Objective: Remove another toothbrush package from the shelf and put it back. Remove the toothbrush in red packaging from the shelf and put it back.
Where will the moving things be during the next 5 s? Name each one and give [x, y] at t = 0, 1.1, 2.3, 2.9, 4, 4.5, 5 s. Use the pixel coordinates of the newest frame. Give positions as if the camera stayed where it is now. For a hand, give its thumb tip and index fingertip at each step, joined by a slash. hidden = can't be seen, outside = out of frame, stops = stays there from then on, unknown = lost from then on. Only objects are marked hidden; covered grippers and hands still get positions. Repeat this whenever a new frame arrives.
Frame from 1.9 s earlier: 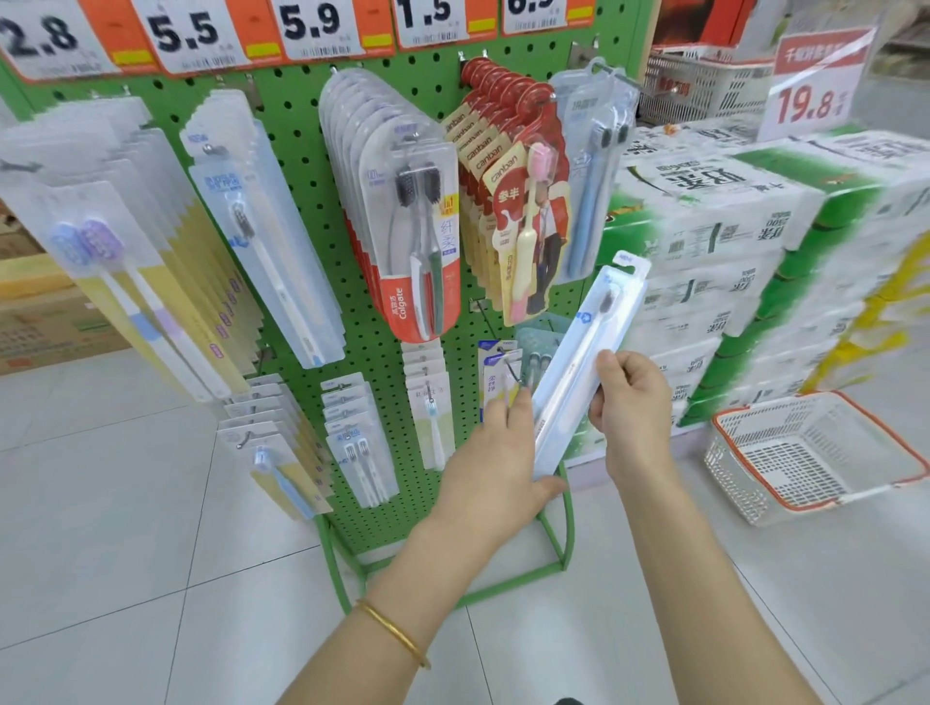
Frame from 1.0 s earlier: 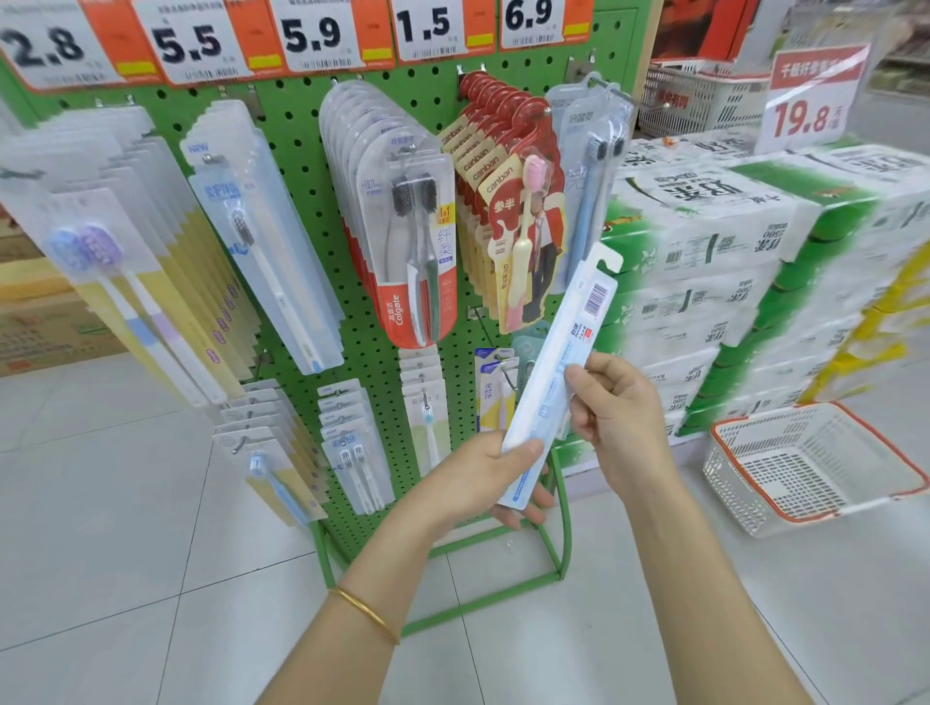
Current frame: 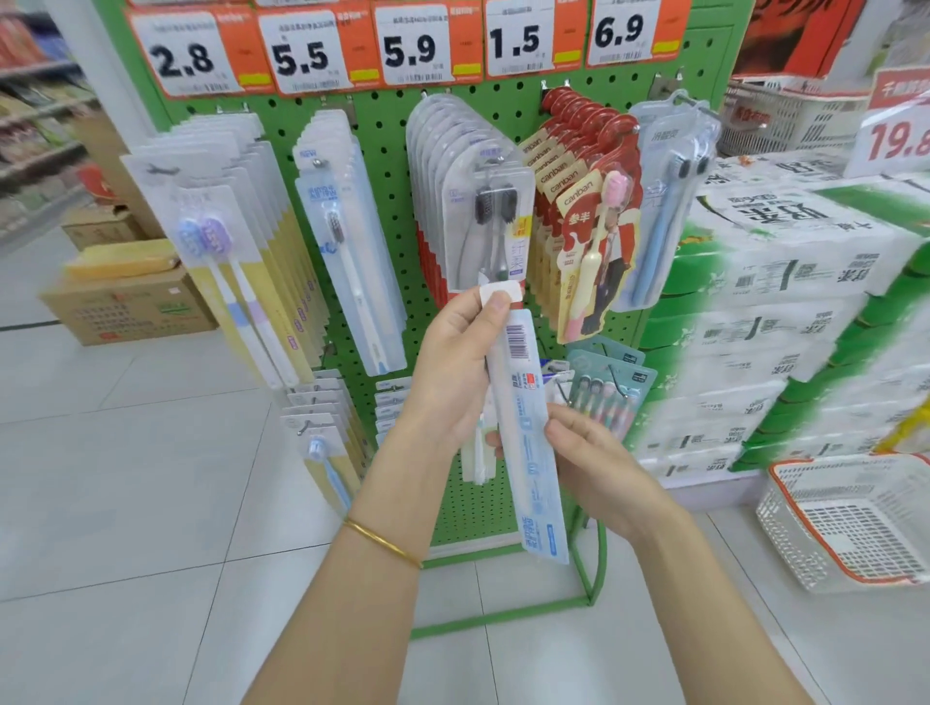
light blue single toothbrush pack: [526, 424] [357, 271] [350, 259] stops
red Colgate twin toothbrush pack: [491, 233] [491, 233] [491, 233] [485, 239] [519, 307] [582, 442] [610, 474]
left hand: [501, 295]/[520, 295] [317, 245]/[278, 198] [336, 271]/[302, 214] [435, 282]/[419, 236] [509, 277]/[511, 258] [553, 345]/[546, 362] [616, 434]/[584, 419]
right hand: [532, 427]/[498, 423] [323, 285]/[373, 298] [373, 302]/[409, 274] [434, 266]/[543, 230] [477, 331]/[581, 288] [602, 422]/[593, 389] [638, 455]/[627, 441]

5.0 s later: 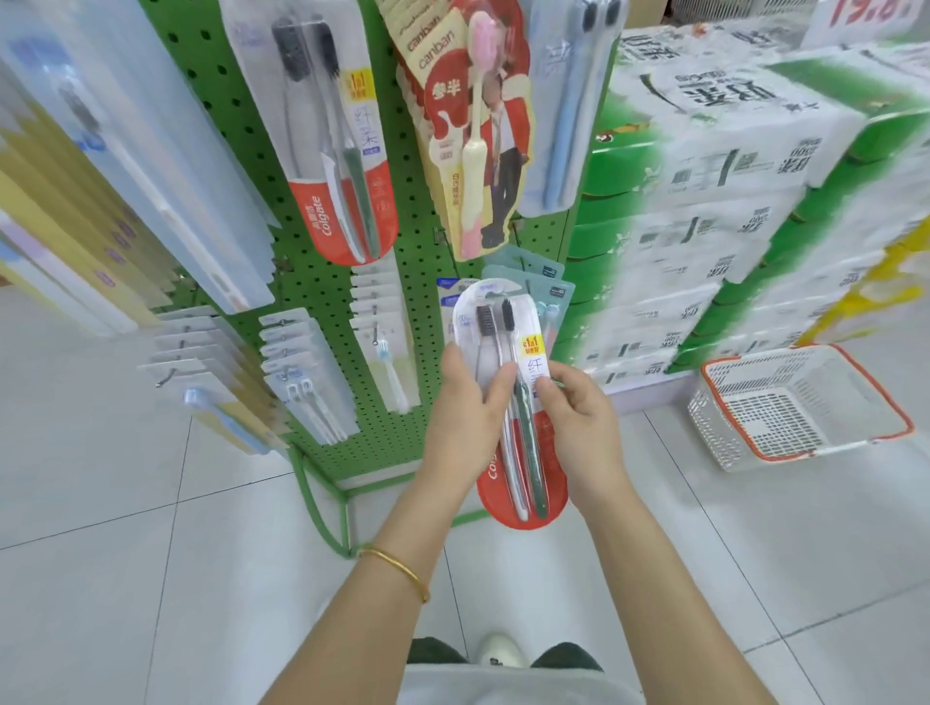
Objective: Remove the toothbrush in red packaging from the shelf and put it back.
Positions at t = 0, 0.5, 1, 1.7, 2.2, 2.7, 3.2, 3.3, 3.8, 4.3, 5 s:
red Colgate twin toothbrush pack: [509, 404] [563, 379] [553, 380] [468, 406] [370, 359] [345, 213] [326, 165] [325, 162] [347, 154] [329, 137] [329, 137]
red Colgate twin toothbrush pack: [323, 124] [323, 124] [323, 124] [323, 124] [323, 124] [323, 124] hidden hidden hidden hidden [273, 162]
left hand: [515, 361]/[486, 346] [572, 483]/[538, 373] [530, 440]/[538, 407] [455, 304]/[437, 298] [398, 274]/[374, 210] [307, 112]/[320, 89] [297, 119]/[294, 87] [292, 117]/[296, 88] outside outside outside/[190, 6]
right hand: [541, 381]/[528, 368] [595, 367]/[587, 367] [581, 374]/[575, 375] [488, 403]/[481, 364] [402, 370]/[390, 333] [385, 210]/[400, 180] [364, 170]/[385, 140] [363, 168]/[385, 139] [368, 162]/[397, 144] [381, 184]/[418, 142] [382, 227]/[412, 180]

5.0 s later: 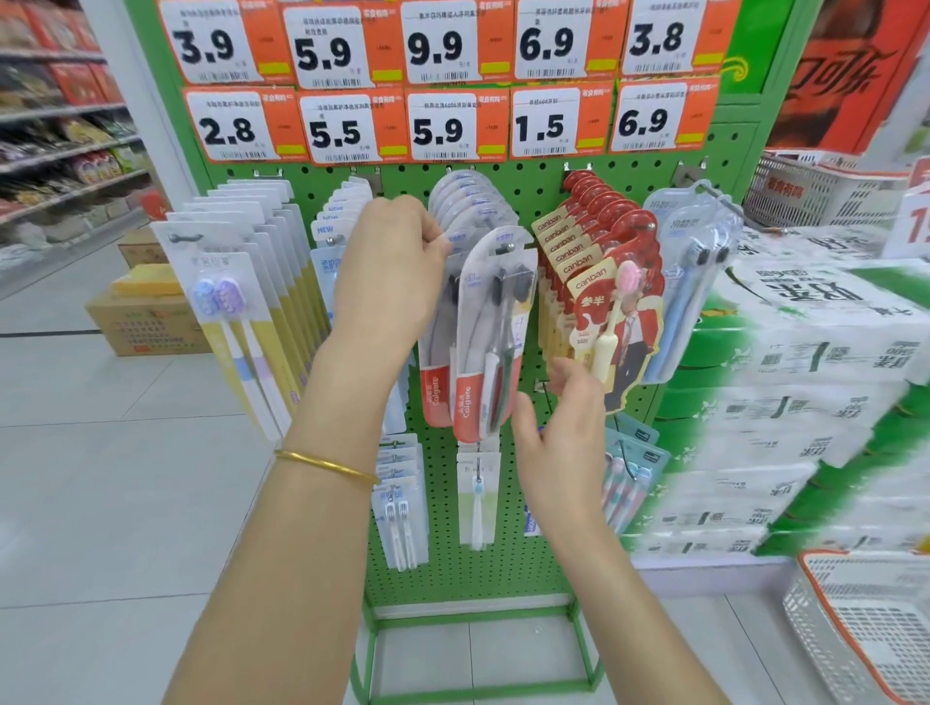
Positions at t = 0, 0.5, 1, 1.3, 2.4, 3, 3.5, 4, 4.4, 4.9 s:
red Colgate twin toothbrush pack: [439, 327] [430, 440] [559, 583] [601, 593] [668, 542] [628, 537] [583, 538] [566, 502] [542, 373] [518, 351]
left hand: [433, 230]/[432, 243] [401, 347]/[399, 362] [511, 459]/[514, 461] [598, 496]/[543, 445] [632, 598]/[646, 557] [614, 575]/[577, 525] [580, 440]/[575, 430] [565, 397]/[580, 382] [544, 322]/[542, 316] [488, 291]/[491, 281]
right hand: [523, 392]/[551, 359] [518, 442]/[533, 414] [591, 553]/[580, 567] [631, 552]/[618, 562] [712, 538]/[687, 544] [644, 536]/[648, 515] [601, 535]/[594, 501] [592, 530]/[528, 468] [502, 395]/[575, 341] [468, 357]/[560, 320]

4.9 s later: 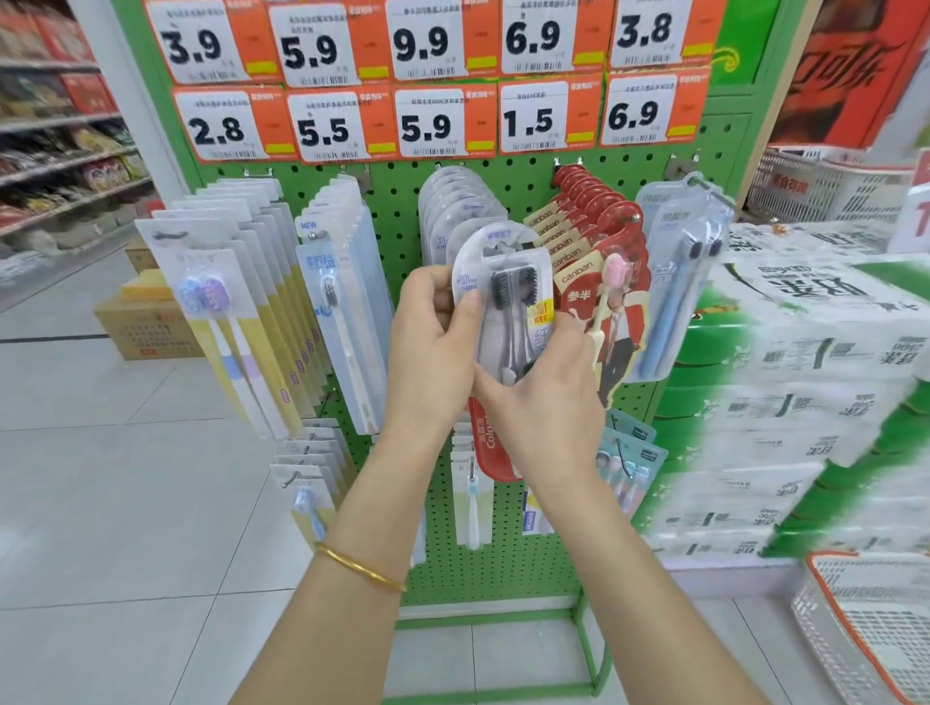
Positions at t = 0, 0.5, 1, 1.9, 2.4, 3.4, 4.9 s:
red Colgate twin toothbrush pack: [504, 346] [498, 334] [482, 320] stops
red Colgate twin toothbrush pack: hidden hidden hidden hidden [406, 333] [511, 535] [656, 553]
left hand: [472, 285]/[475, 275] [463, 275]/[461, 266] [450, 267]/[443, 252] [447, 193]/[454, 210] [393, 212]/[402, 215] [448, 436]/[460, 456] [624, 669]/[612, 540]
right hand: [453, 353]/[548, 315] [449, 340]/[540, 306] [473, 342]/[539, 299] [501, 306]/[529, 262] [497, 322]/[532, 270] [542, 508]/[528, 511] [671, 523]/[653, 528]

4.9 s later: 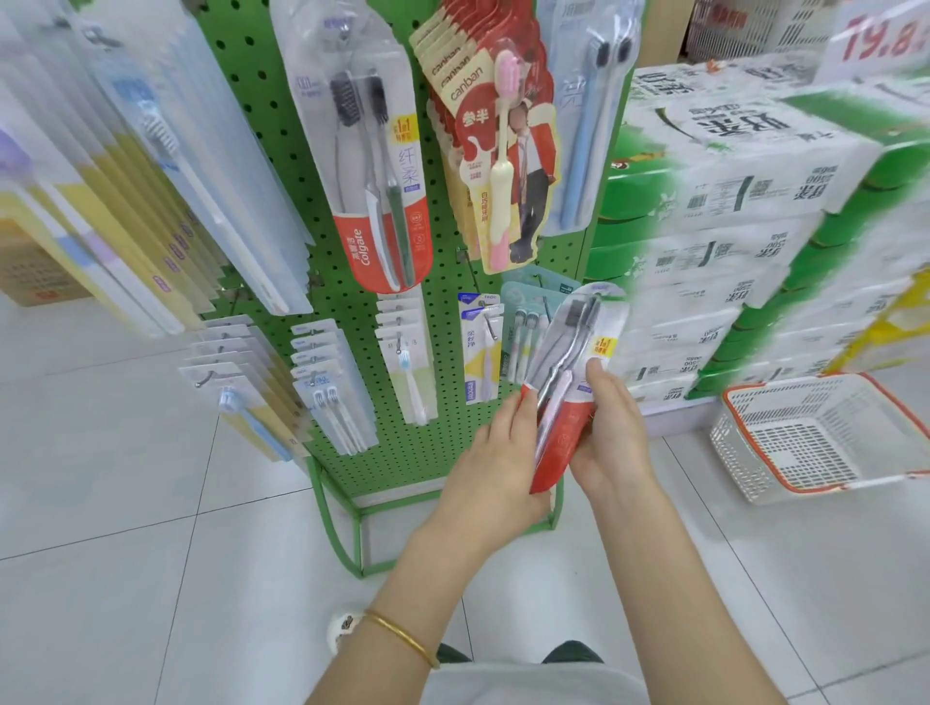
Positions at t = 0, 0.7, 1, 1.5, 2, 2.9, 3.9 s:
red Colgate twin toothbrush pack: [573, 385] [535, 391] [490, 405] [470, 418] [458, 373] [395, 191] [373, 175]
left hand: [547, 485]/[534, 382] [518, 428]/[508, 414] [483, 346]/[468, 338] [433, 303]/[440, 303] [405, 253]/[422, 251] [322, 109]/[335, 83] [307, 106]/[300, 92]
right hand: [586, 357]/[569, 364] [549, 381]/[550, 364] [506, 397]/[502, 370] [483, 412]/[485, 393] [462, 360]/[416, 348] [356, 188]/[448, 120] [371, 161]/[426, 111]

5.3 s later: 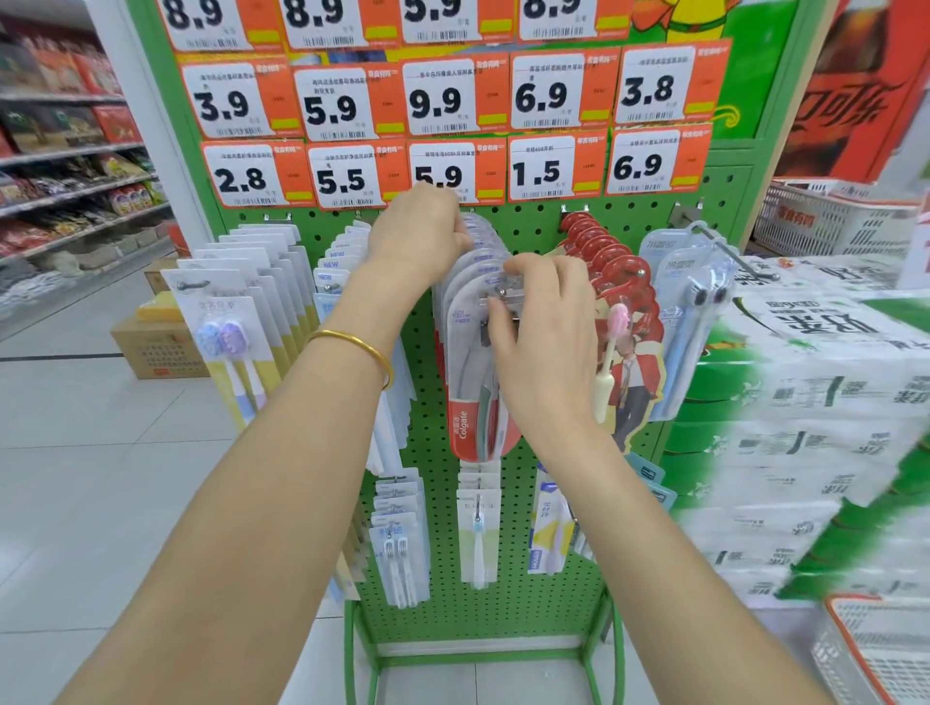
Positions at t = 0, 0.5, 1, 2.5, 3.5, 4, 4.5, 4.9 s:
red Colgate twin toothbrush pack: hidden hidden [412, 347] [435, 599] [501, 616] [513, 606] [503, 618] [480, 648]
left hand: [459, 234]/[457, 245] [438, 233]/[432, 236] [403, 234]/[408, 217] [384, 489]/[381, 482] [529, 676]/[487, 565] outside/[490, 579] [511, 680]/[515, 637] [470, 562]/[476, 566]
right hand: [500, 302]/[512, 267] [504, 302]/[514, 270] [507, 300]/[512, 269] [465, 528]/[457, 515] [516, 567]/[522, 585] [525, 573]/[520, 579] [517, 588]/[520, 575] [493, 610]/[487, 597]

